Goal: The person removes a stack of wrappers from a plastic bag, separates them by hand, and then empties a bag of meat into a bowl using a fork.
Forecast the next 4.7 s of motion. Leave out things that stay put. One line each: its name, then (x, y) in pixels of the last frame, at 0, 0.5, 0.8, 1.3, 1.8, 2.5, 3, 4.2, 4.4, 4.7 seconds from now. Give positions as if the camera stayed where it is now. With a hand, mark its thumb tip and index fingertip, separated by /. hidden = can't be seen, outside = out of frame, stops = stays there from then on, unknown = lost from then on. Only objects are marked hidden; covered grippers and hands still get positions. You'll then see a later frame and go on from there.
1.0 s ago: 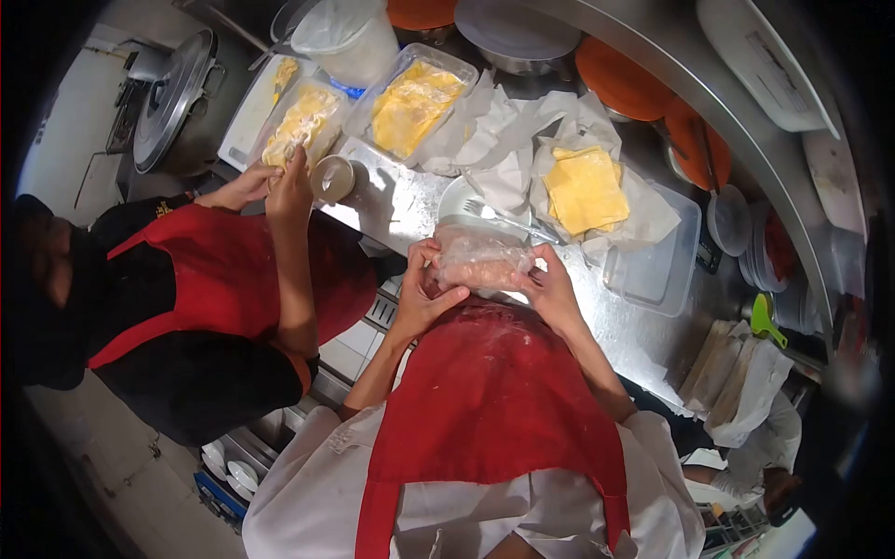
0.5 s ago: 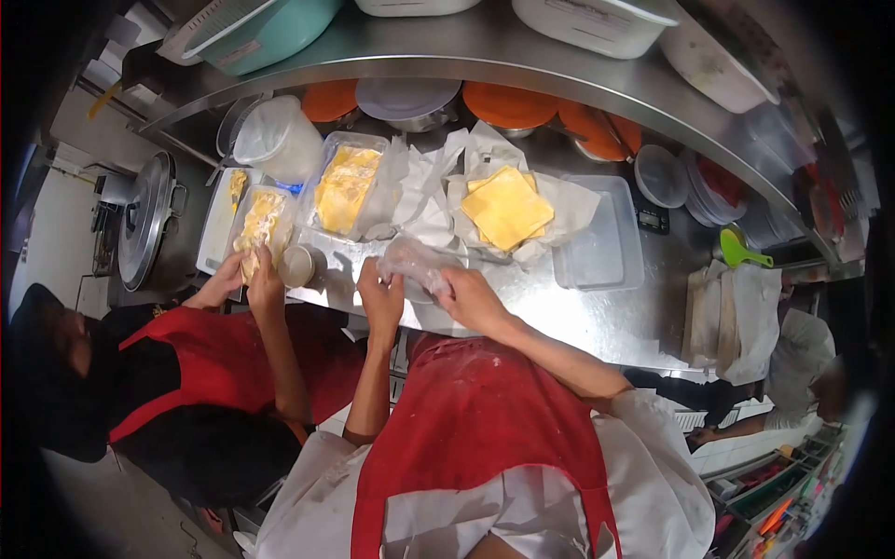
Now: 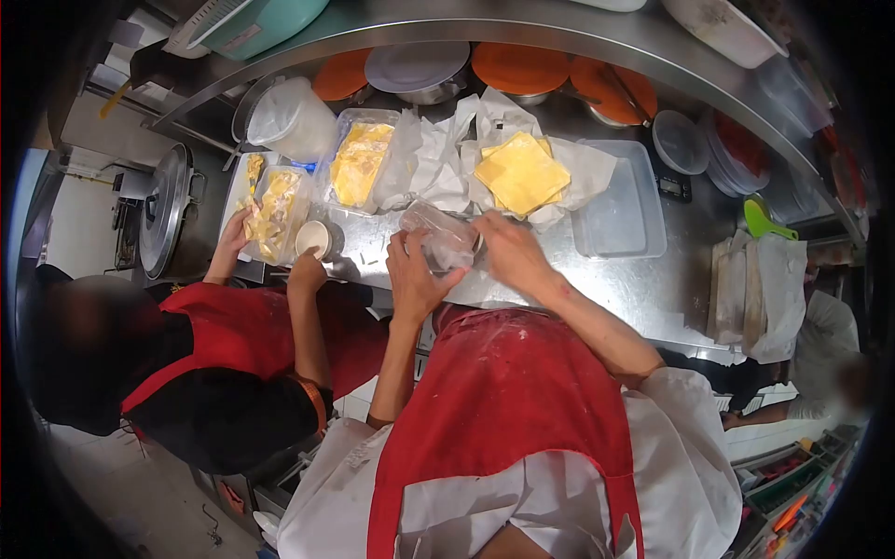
clear plastic bag: (439, 235) (433, 241) (438, 241) (432, 246) (419, 255) (425, 255) (413, 278) (403, 316) (401, 319) (398, 323)
metal fork: (466, 222) (482, 224) (480, 228) (465, 240) (466, 241) (446, 237) (432, 235) (463, 250) (460, 233) (457, 224)
left hand: (448, 267)/(427, 233) (420, 252)/(412, 261) (419, 239)/(417, 244) (407, 251)/(415, 255) (398, 278)/(395, 270) (413, 280)/(411, 261) (396, 302)/(398, 276) (395, 328)/(390, 318) stops
right hand: (486, 248)/(480, 234) (504, 246)/(500, 233) (504, 257)/(498, 241) (493, 264)/(484, 243) (492, 256)/(489, 253) (458, 228)/(462, 225) (450, 246)/(456, 245) (495, 258)/(475, 246) (493, 245)/(484, 237) (482, 241)/(480, 232)

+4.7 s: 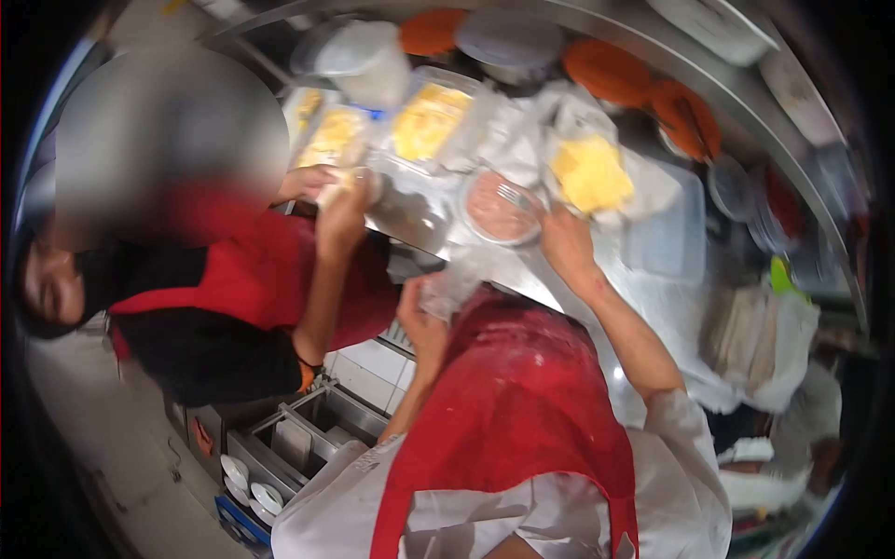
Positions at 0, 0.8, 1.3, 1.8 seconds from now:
clear plastic bag: (450, 285) (497, 295) (434, 373) (334, 486)
left hand: (443, 293)/(443, 281) (489, 304)/(478, 283) (439, 387)/(424, 361) (332, 481)/(331, 477)
right hand: (548, 225)/(546, 216) (510, 300)/(509, 285) (435, 365)/(433, 356) (334, 491)/(318, 487)

